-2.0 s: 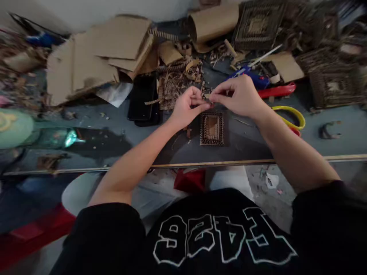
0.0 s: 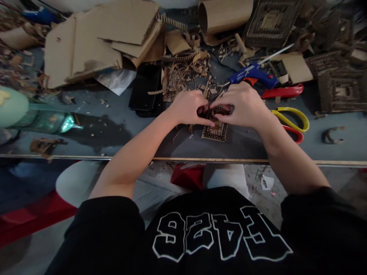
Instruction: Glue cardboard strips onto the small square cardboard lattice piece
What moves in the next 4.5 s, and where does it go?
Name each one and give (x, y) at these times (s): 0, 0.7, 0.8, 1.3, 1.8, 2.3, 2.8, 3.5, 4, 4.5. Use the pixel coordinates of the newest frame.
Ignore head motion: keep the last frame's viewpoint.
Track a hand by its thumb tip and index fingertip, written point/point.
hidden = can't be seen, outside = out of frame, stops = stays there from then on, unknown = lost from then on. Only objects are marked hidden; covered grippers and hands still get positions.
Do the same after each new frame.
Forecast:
blue hot glue gun: (253, 74) (253, 74) (253, 74) (256, 63) (255, 67) (254, 67) (253, 65) (253, 64) (253, 63) (257, 62)
short corrugated cardboard strip: hidden (214, 93) (212, 92) (197, 81) (204, 87) (205, 87) (206, 87) (217, 97) (217, 93) (216, 89)
left hand: (213, 127)/(203, 114) (214, 96)/(214, 97) (212, 93)/(211, 97) (192, 76)/(198, 89) (206, 83)/(191, 102) (206, 83)/(194, 102) (203, 84)/(190, 90) (219, 106)/(215, 98) (223, 102)/(217, 101) (219, 93)/(215, 93)
right hand: (215, 114)/(210, 113) (215, 95)/(214, 94) (226, 83)/(224, 84) (252, 73)/(261, 69) (250, 68)/(255, 63) (267, 54)/(254, 60) unknown

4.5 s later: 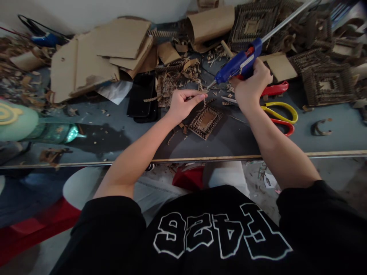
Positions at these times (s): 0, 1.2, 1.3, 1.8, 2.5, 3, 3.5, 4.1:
blue hot glue gun: (239, 65) (241, 63) (246, 61) (243, 63) (226, 75) (219, 84) stops
short corrugated cardboard strip: (205, 92) (203, 92) (201, 92) (208, 109) hidden hidden hidden hidden
left hand: (207, 96)/(206, 96) (203, 94)/(197, 98) (199, 94)/(193, 91) (208, 111)/(206, 111) (205, 119)/(201, 103) (205, 122)/(191, 113) stops
right hand: (229, 78)/(236, 72) (231, 78)/(236, 71) (234, 76)/(240, 70) (232, 77)/(243, 72) (227, 88)/(236, 81) (223, 93)/(225, 90) (225, 92)/(224, 88) (225, 87)/(215, 78)

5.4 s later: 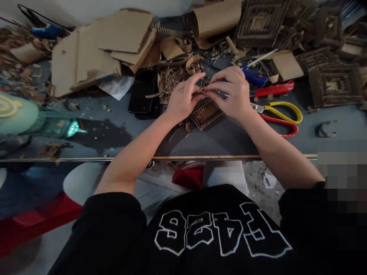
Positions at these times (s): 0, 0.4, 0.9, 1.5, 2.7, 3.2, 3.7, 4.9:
left hand: (206, 96)/(204, 75) (207, 100)/(209, 82) (201, 93)/(205, 86) (202, 96)/(206, 93) (203, 98)/(207, 95) (204, 97)/(206, 99) (209, 111)/(206, 109) (207, 115)/(203, 109)
right hand: (205, 93)/(201, 92) (206, 97)/(202, 93) (211, 103)/(206, 104) (212, 100)/(208, 107) (211, 101)/(202, 99) (213, 122)/(200, 92) (210, 121)/(200, 101) (209, 121)/(198, 97)

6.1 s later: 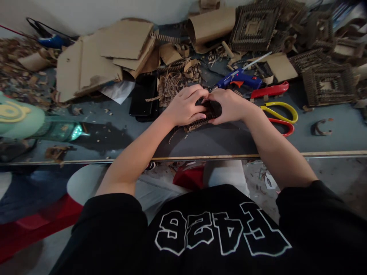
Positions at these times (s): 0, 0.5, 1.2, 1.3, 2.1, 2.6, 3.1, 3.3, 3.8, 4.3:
small square cardboard lattice piece: (202, 113) (203, 113) (198, 107) (197, 108) (204, 112) stops
left hand: (208, 118)/(205, 110) (205, 117)/(200, 111) (192, 90)/(196, 84) (192, 92)/(197, 88) (192, 98)/(198, 97) (196, 98)/(199, 98) (196, 98)/(200, 98) (196, 99)/(199, 98) (193, 99)/(200, 99) (163, 72)/(156, 68)
right hand: (209, 121)/(202, 106) (208, 121)/(197, 101) (211, 109)/(195, 87) (211, 105)/(196, 88) (207, 110)/(201, 107) (205, 110)/(198, 108) (205, 109)/(199, 107) (204, 110)/(198, 106) (209, 90)/(205, 90) (213, 87)/(206, 88)

